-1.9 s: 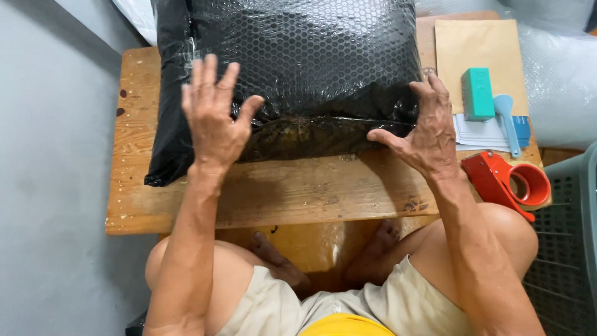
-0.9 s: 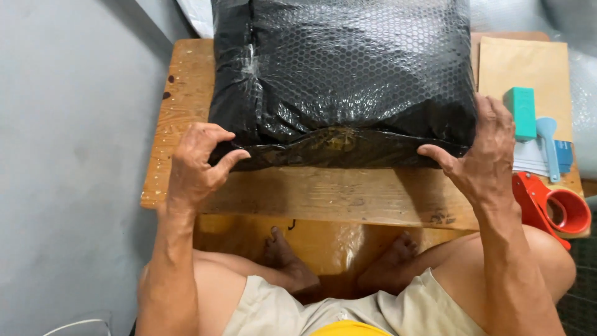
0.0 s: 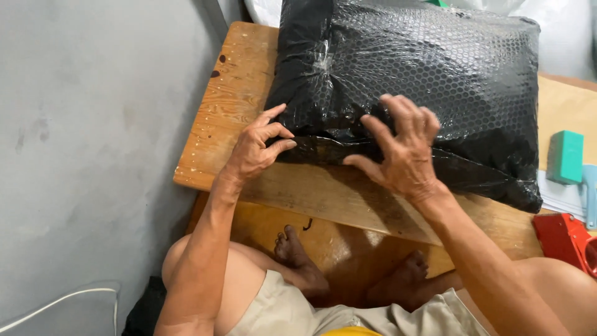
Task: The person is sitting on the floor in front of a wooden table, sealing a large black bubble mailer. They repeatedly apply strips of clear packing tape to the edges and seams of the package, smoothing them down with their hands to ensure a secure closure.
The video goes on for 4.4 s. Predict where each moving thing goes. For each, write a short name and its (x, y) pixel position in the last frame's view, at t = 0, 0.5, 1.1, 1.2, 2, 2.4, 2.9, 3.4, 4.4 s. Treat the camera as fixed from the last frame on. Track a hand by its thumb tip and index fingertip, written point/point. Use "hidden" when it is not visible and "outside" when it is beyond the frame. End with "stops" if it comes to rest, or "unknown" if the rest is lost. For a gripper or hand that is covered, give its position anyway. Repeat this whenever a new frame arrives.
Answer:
large black bubble mailer: (409, 95) (413, 90) (422, 96) (422, 96) (418, 98) (420, 96) stops
left hand: (294, 143)/(293, 138) (307, 145)/(305, 143) (307, 139)/(305, 139) (307, 139)/(304, 139) (284, 145)/(284, 144) (279, 150)/(281, 148) (287, 152)/(281, 139) (275, 140)/(280, 138) (277, 153)/(275, 146)
right hand: (345, 157)/(367, 117) (416, 145)/(459, 93) (316, 148)/(315, 135) (315, 144)/(315, 135) (297, 145)/(307, 148) (299, 141)/(310, 144) (298, 137)/(303, 126) (296, 140)/(300, 130) (299, 141)/(307, 140)

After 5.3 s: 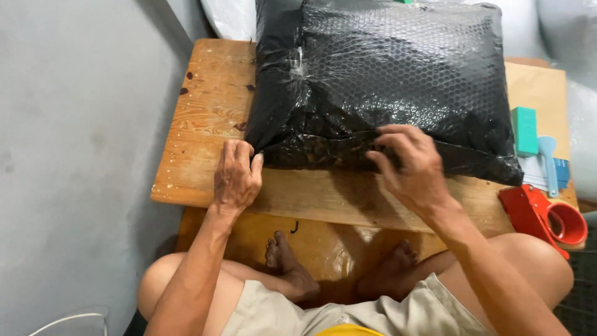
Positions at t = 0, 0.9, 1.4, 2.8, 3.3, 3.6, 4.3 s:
red tape dispenser: (543, 217) (514, 221) (382, 269) (362, 281) (368, 293) (370, 282) (386, 240)
strip of clear tape: hidden hidden hidden hidden (341, 242) (358, 240) (464, 335)
left hand: (261, 157)/(251, 156) (271, 149)/(253, 152) (325, 223)/(353, 224) (350, 241)/(341, 221) (340, 219)/(326, 197) (363, 240)/(360, 219) outside
right hand: (373, 150)/(379, 143) (503, 224)/(524, 234) (389, 269)/(387, 273) (354, 298)/(368, 285) (363, 306)/(377, 303) (362, 292)/(380, 296) (380, 239)/(383, 246)

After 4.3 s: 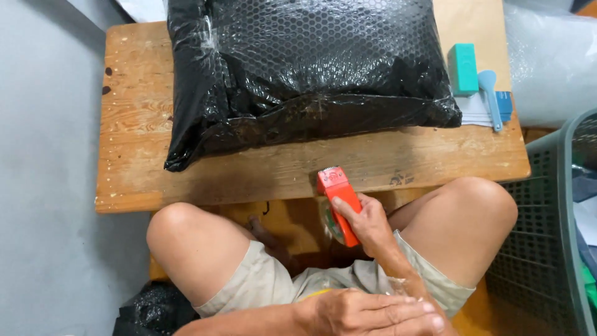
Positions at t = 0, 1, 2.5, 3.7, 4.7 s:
large black bubble mailer: (306, 58) (306, 58) (307, 52) (302, 41) (306, 43)
red tape dispenser: (340, 203) (448, 153) stops
strip of clear tape: (399, 285) (321, 175) (245, 183) (196, 139) (189, 120)
left hand: (403, 315)/(420, 303) (246, 173)/(272, 145) (203, 148)/(198, 143) (197, 129)/(186, 114) (200, 135)/(180, 116)
right hand: (333, 204)/(338, 211) (383, 174)/(383, 167) (254, 177)/(253, 170) (199, 145)/(193, 129) (200, 146)/(136, 81)

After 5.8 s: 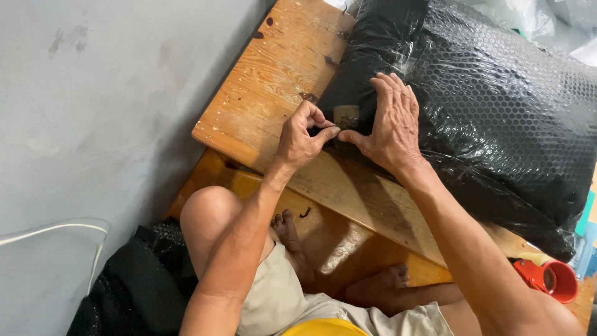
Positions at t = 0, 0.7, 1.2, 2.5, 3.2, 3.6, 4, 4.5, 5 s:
left hand: (338, 129)/(323, 120) (337, 123)/(322, 115) (341, 117)/(322, 110) (332, 120)/(323, 100) (342, 121)/(330, 103) (340, 120)/(328, 97) (339, 121)/(324, 99) (340, 123)/(328, 96) (373, 133)/(391, 116)
right hand: (340, 140)/(374, 81) (342, 127)/(369, 106) (345, 124)/(351, 116) (347, 112)/(379, 86) (342, 107)/(378, 80) (353, 111)/(378, 83) (349, 129)/(375, 87) (368, 137)/(373, 90) (415, 159)/(425, 132)

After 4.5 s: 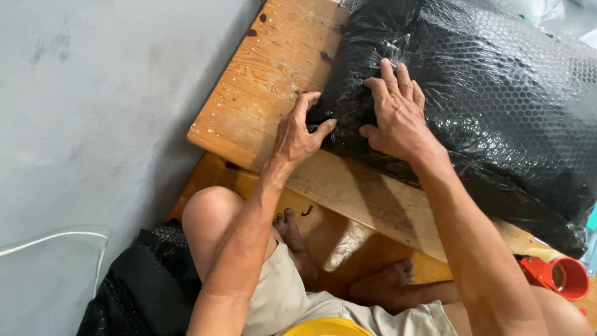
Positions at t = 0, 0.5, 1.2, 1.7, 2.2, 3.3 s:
large black bubble mailer: (471, 108) (465, 111) (477, 113) (484, 112) (485, 115) (487, 115)
red tape dispenser: (555, 276) (555, 276) (555, 276) (555, 276) (555, 276) (540, 272)
left hand: (333, 122)/(320, 94) (367, 131)/(385, 112) (386, 130)/(378, 127) (388, 127)/(378, 116) (387, 119)/(382, 113) (390, 131)/(391, 127)
right hand: (363, 135)/(366, 86) (412, 156)/(421, 128) (414, 148)/(426, 144) (415, 145)/(427, 146) (426, 170)/(444, 158) (520, 266)/(544, 265)

